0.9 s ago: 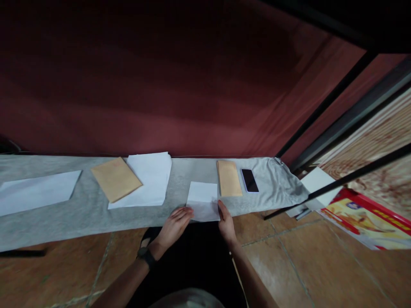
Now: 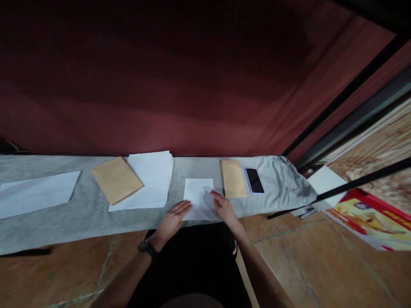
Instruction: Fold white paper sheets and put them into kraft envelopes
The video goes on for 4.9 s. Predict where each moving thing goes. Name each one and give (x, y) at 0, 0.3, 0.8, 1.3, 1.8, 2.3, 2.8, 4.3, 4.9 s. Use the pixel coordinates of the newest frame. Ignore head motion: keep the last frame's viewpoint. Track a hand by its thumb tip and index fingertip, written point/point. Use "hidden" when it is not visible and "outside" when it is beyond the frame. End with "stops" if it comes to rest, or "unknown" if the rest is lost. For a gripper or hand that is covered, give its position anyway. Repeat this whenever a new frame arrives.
left hand: (177, 219)/(193, 207) (178, 218)/(194, 206) (179, 218)/(194, 206) (192, 205)/(199, 195) (196, 193)/(195, 182) (190, 226)/(194, 207) (180, 217)/(191, 211) (182, 209)/(189, 207) (187, 201)/(188, 204)
right hand: (214, 201)/(207, 194) (192, 198)/(188, 190) (203, 194)/(204, 184) (213, 205)/(207, 196) (213, 204)/(208, 195) (214, 205)/(208, 196) (219, 212)/(210, 204) (215, 209)/(211, 205) (214, 200)/(214, 199)

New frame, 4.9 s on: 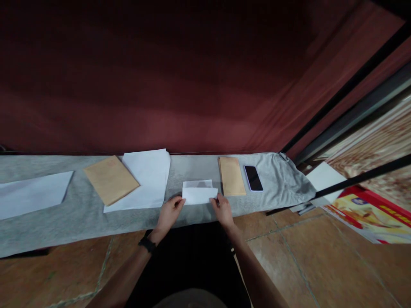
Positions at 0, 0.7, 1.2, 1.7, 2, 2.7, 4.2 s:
left hand: (184, 200)/(185, 203) (183, 193)/(182, 196) (183, 193)/(182, 196) (183, 193)/(182, 193) (203, 197)/(202, 188) (194, 196)/(189, 185) (193, 205)/(191, 193)
right hand: (212, 199)/(212, 198) (210, 191)/(211, 187) (197, 198)/(199, 187) (198, 199)/(203, 188) (202, 201)/(203, 189) (206, 199)/(210, 189) (205, 194)/(210, 184)

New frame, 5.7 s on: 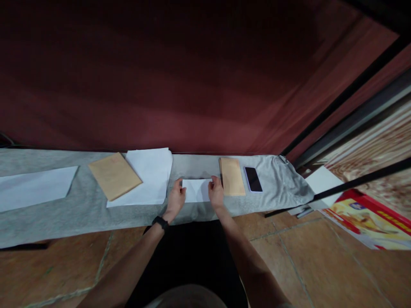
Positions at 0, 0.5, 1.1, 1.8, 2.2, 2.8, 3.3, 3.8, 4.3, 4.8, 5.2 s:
folded white paper sheet: (197, 190) (196, 190) (196, 190) (196, 191) (196, 191) (196, 189) (198, 190) (197, 190) (197, 190) (197, 190) (201, 183)
left hand: (184, 189)/(182, 180) (188, 190)/(189, 182) (197, 202)/(192, 188) (194, 207)/(198, 193) (196, 208)/(200, 195) (194, 202)/(195, 190) (192, 195)/(189, 183) (194, 195)/(195, 184) (191, 195)/(186, 184) (190, 187)/(192, 178) (190, 181)/(193, 180)
right hand: (211, 183)/(210, 178) (196, 196)/(198, 185) (200, 197)/(203, 186) (194, 208)/(200, 194) (202, 206)/(207, 193) (198, 199)/(203, 187) (203, 197)/(208, 186) (196, 192)/(200, 183) (202, 195)/(209, 183) (209, 201)/(207, 191) (214, 199)/(216, 189)

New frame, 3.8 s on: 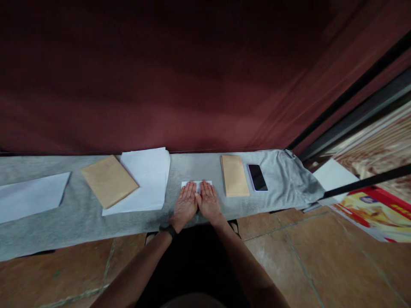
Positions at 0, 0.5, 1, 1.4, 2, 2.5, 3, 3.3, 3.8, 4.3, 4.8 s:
left hand: (195, 198)/(196, 185) (191, 198)/(185, 186) (190, 189)/(192, 179) (189, 184)/(192, 182) (187, 206)/(192, 203) (187, 209)/(194, 200) (191, 202)/(191, 189) (189, 200)/(185, 187) (199, 204)/(198, 191) (196, 206)/(198, 193) (190, 206)/(188, 192)
right hand: (196, 195)/(200, 184) (203, 197)/(210, 185) (210, 204)/(209, 193) (216, 202)/(217, 190) (215, 202)/(213, 191) (198, 204)/(197, 194) (193, 199)/(196, 187) (200, 198)/(205, 185) (205, 199)/(208, 186) (195, 200)/(195, 188) (202, 201)/(206, 187)

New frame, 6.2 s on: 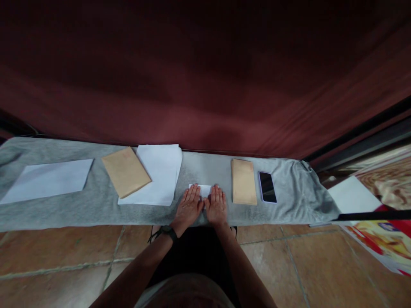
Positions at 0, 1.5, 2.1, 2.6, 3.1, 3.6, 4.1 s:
left hand: (200, 202)/(199, 189) (200, 205)/(197, 190) (204, 213)/(206, 199) (201, 216)/(198, 199) (201, 217)/(200, 200) (201, 218)/(198, 199) (210, 207)/(211, 193)
right hand: (206, 200)/(213, 188) (211, 208)/(217, 195) (204, 201)/(207, 189) (211, 203)/(216, 190) (203, 213)/(203, 200) (210, 213)/(214, 199) (212, 213)/(216, 199)

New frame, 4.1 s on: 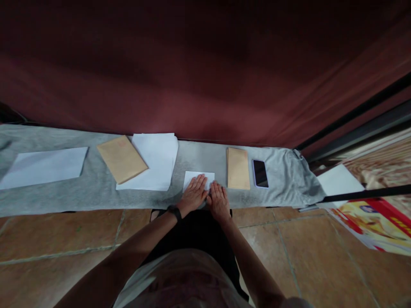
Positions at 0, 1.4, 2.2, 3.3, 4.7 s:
left hand: (205, 192)/(206, 179) (196, 189)/(196, 176) (195, 191)/(190, 176) (193, 199)/(189, 184) (193, 188)/(189, 174)
right hand: (208, 197)/(211, 185) (197, 186)/(201, 175) (206, 189)/(213, 178) (207, 196)/(213, 184) (206, 188)/(212, 177)

